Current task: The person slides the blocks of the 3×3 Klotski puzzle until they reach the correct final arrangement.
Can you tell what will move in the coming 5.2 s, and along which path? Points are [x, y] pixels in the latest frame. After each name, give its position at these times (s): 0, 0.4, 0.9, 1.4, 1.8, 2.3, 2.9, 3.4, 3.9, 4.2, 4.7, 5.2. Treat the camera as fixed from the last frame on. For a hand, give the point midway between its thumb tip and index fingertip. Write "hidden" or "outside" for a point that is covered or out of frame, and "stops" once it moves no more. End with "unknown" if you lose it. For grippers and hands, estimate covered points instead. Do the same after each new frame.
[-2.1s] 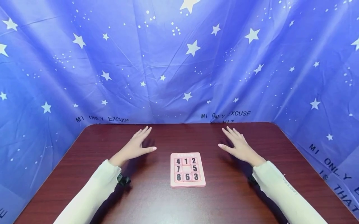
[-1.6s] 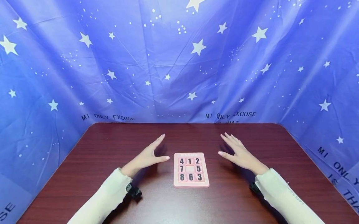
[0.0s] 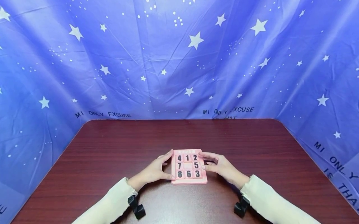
pink number 5 tile: [196, 166] [196, 166] [196, 166] [196, 165] [197, 165] [196, 165] [196, 165] [196, 165] [196, 166] [195, 166] [190, 165] [188, 165]
right hand: [204, 161] [201, 166] [201, 166] [199, 166] [200, 165] [201, 166] [201, 165] [202, 166] [203, 166] [202, 166] [197, 167] [195, 167]

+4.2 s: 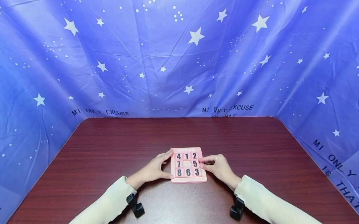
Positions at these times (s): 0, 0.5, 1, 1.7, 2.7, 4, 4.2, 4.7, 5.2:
pink number 5 tile: [195, 164] [189, 164] stops
pink number 2 tile: [195, 156] [195, 156] [195, 156] [195, 156] [195, 156] [196, 164] stops
right hand: [202, 165] [196, 166] [195, 166] [200, 163] [200, 157] [202, 164] [201, 162] [193, 154] [188, 155]

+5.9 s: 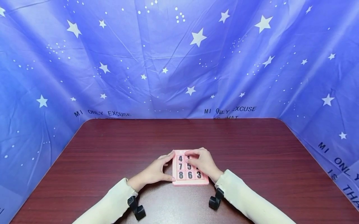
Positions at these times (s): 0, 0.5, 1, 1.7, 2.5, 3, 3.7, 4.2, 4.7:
pink number 1 tile: [188, 159] [189, 159] [189, 158] [190, 159] [193, 159] [196, 159] [197, 158] [197, 158] hidden
right hand: [188, 158] [187, 159] [188, 159] [191, 159] [194, 159] [197, 159] [199, 159] [193, 158] [183, 157]

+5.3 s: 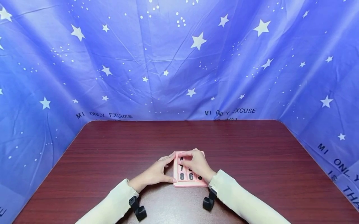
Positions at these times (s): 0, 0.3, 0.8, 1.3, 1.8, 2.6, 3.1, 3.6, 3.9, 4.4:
pink number 4 tile: [181, 160] [181, 160] [181, 160] [182, 160] [183, 160] [188, 160] stops
right hand: [180, 160] [180, 159] [180, 159] [180, 159] [181, 160] [189, 160] stops

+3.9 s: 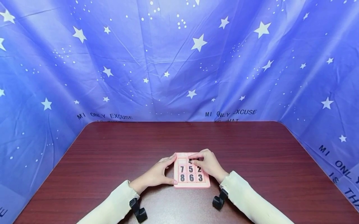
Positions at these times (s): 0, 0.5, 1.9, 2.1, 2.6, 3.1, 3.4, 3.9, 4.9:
pink number 7 tile: [182, 169] [182, 169] [182, 169] [182, 169] [182, 170] [182, 168] [182, 166] [182, 162] [182, 161]
right hand: [193, 161] [192, 160] [186, 170] [187, 170] [187, 170] [187, 168] [187, 165] [186, 162] [188, 166]

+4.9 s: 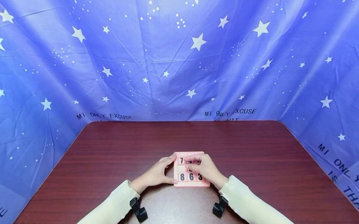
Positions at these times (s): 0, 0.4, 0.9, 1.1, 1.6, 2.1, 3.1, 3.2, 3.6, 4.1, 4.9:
pink number 8 tile: [182, 177] [182, 177] [182, 177] [182, 177] [182, 177] [182, 177] [182, 175] [182, 175] [182, 172] [182, 169] [182, 168]
right hand: [188, 165] [188, 174] [187, 179] [187, 179] [188, 178] [188, 178] [188, 176] [188, 176] [187, 174] [187, 171] [187, 169]

